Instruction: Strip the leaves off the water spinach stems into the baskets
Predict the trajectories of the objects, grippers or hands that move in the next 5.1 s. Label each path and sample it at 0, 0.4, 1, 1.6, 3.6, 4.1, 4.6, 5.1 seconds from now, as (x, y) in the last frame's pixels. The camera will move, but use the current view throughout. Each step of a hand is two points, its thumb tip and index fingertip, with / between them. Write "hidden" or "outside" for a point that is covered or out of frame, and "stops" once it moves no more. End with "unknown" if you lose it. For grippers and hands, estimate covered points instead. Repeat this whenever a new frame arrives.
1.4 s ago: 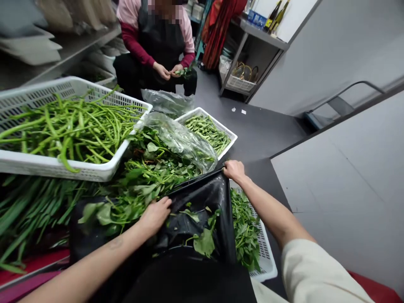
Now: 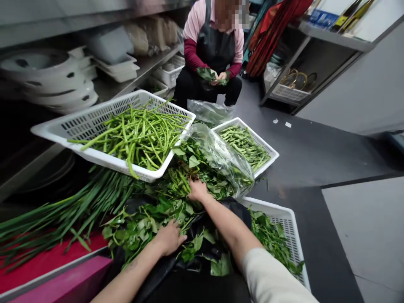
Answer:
bunch of water spinach: (183, 187) (193, 183) (222, 168) (214, 171) (249, 212) stops
water spinach stem: hidden hidden hidden hidden (210, 159) (197, 201) (203, 196) (214, 199)
left hand: (185, 237)/(183, 236) (192, 198)/(192, 192) (226, 181)/(220, 169) (212, 168)/(206, 153) (209, 148)/(216, 147) (197, 170)/(200, 171) (196, 174)/(202, 175) (217, 193)/(206, 199)
right hand: (188, 199)/(189, 181) (203, 186)/(201, 177) (214, 201)/(215, 195) (221, 160)/(218, 163) (257, 208)/(251, 207) (237, 231)/(227, 232) (225, 211)/(225, 216) (233, 206)/(235, 215)

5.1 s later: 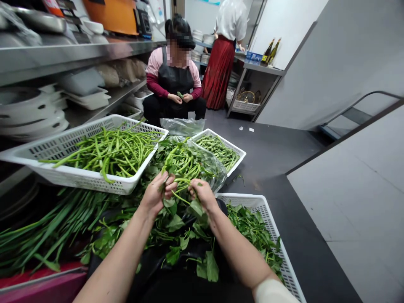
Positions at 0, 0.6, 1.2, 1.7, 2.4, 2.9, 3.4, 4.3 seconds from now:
water spinach stem: (174, 178) (174, 167) (175, 186) (168, 187) (168, 192) (144, 236) hidden hidden
left hand: (173, 172)/(167, 179) (174, 187)/(175, 183) (169, 211)/(170, 220) (167, 204)/(170, 201) (157, 225)/(155, 234) (121, 268)/(106, 287) unknown
right hand: (190, 183)/(194, 190) (223, 208)/(222, 204) (176, 200)/(181, 204) (164, 223)/(167, 225) (156, 204)/(160, 212) (187, 165)/(189, 173) (184, 203)/(185, 199) (195, 193)/(194, 196)

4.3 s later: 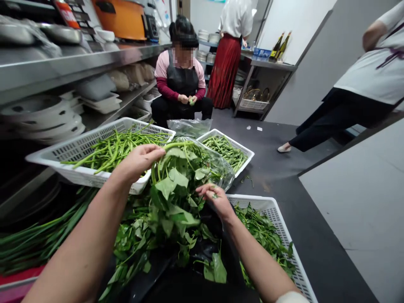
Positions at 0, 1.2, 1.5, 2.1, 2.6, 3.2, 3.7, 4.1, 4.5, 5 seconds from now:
water spinach stem: (167, 156) (171, 176) (178, 172) (193, 181) (202, 194) (198, 196) (162, 222) (84, 124) hidden hidden
left hand: (170, 154)/(167, 161) (174, 171)/(169, 171) (181, 183)/(182, 177) (200, 190)/(199, 192) (195, 213)/(196, 214) (182, 224)/(184, 228) (133, 267)/(139, 262) (75, 163)/(91, 167) (186, 176)/(183, 178) (157, 155)/(158, 159)
right hand: (203, 194)/(202, 197) (181, 191)/(183, 196) (191, 183)/(191, 183) (211, 193)/(214, 203) (199, 210)/(196, 206) (181, 205)/(184, 216) (194, 171)/(195, 176) (180, 213)/(186, 216) (189, 236)/(193, 233) (198, 190)/(196, 192)

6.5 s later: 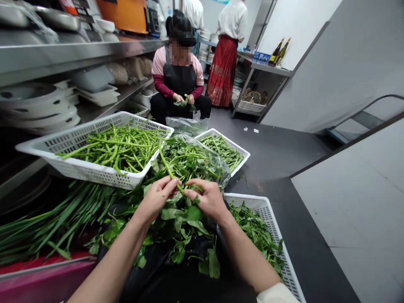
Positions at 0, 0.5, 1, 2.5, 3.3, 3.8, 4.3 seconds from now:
water spinach stem: (172, 175) (181, 172) (188, 189) hidden hidden hidden hidden
water spinach stem: hidden hidden hidden hidden (155, 154) (165, 171) (169, 175)
handful of water spinach leaves: (193, 210) (239, 220) hidden hidden hidden hidden hidden
left hand: (182, 179)/(181, 186) (193, 192)/(192, 198) (190, 208)/(184, 221) (136, 154)/(133, 155) (170, 136)/(166, 142) (164, 145)/(163, 150) (168, 154)/(167, 157)
right hand: (188, 190)/(190, 192) (227, 194)/(230, 200) (182, 219)/(185, 195) (183, 234)/(174, 221) (196, 203)/(194, 200) (183, 200)/(178, 205) (181, 199)/(182, 206)

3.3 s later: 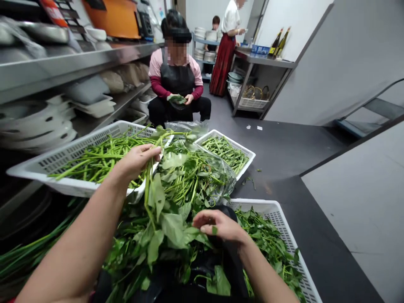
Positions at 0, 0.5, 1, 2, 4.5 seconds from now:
water spinach stem: (150, 173) (161, 194) (166, 197) (169, 204) (82, 232)
left hand: (165, 151)/(162, 157) (160, 161)/(158, 168) (164, 171)/(163, 174) (176, 202)/(173, 201) (60, 269)/(81, 275)
right hand: (199, 225)/(197, 220) (182, 232)/(177, 237) (180, 228)/(182, 234) (236, 209)/(242, 216) (146, 216)/(153, 213)

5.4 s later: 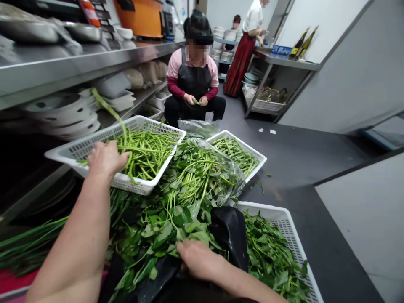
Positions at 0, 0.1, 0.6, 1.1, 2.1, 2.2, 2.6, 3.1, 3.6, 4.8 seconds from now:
water spinach stem: hidden hidden (179, 174) (171, 187) (167, 182) (171, 185) (175, 183) (186, 186) (199, 199) (180, 227)
left hand: (129, 147)/(120, 144) (154, 151)/(150, 147) (188, 159)/(189, 164) (175, 151)/(179, 147) (164, 152)/(171, 147) (166, 154)/(174, 148) (170, 162)/(177, 156) (182, 174)/(181, 174) (202, 221)/(207, 192) (189, 223)/(190, 224)
right hand: (184, 262)/(180, 260) (191, 269)/(180, 266) (211, 201)/(211, 208) (199, 213)/(195, 213) (212, 202)/(214, 208) (215, 203)/(213, 209) (196, 199)/(199, 206) (224, 217)/(220, 216) (196, 224)/(198, 228) (203, 195)/(199, 205)

